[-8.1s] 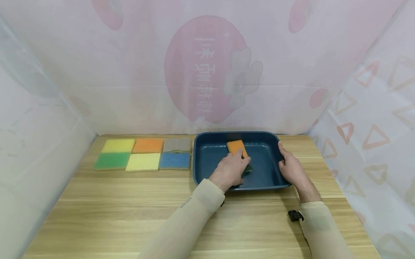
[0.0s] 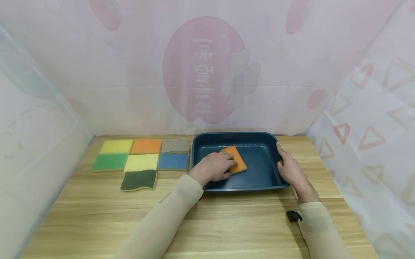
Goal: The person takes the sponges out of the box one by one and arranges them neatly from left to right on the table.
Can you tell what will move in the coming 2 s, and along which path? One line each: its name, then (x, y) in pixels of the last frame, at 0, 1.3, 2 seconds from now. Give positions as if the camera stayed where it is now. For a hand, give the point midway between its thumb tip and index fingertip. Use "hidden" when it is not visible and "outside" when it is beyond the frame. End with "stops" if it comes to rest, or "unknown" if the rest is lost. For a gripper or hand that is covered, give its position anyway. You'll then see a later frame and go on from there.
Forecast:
orange sponge: (235, 160) (233, 174) (227, 167)

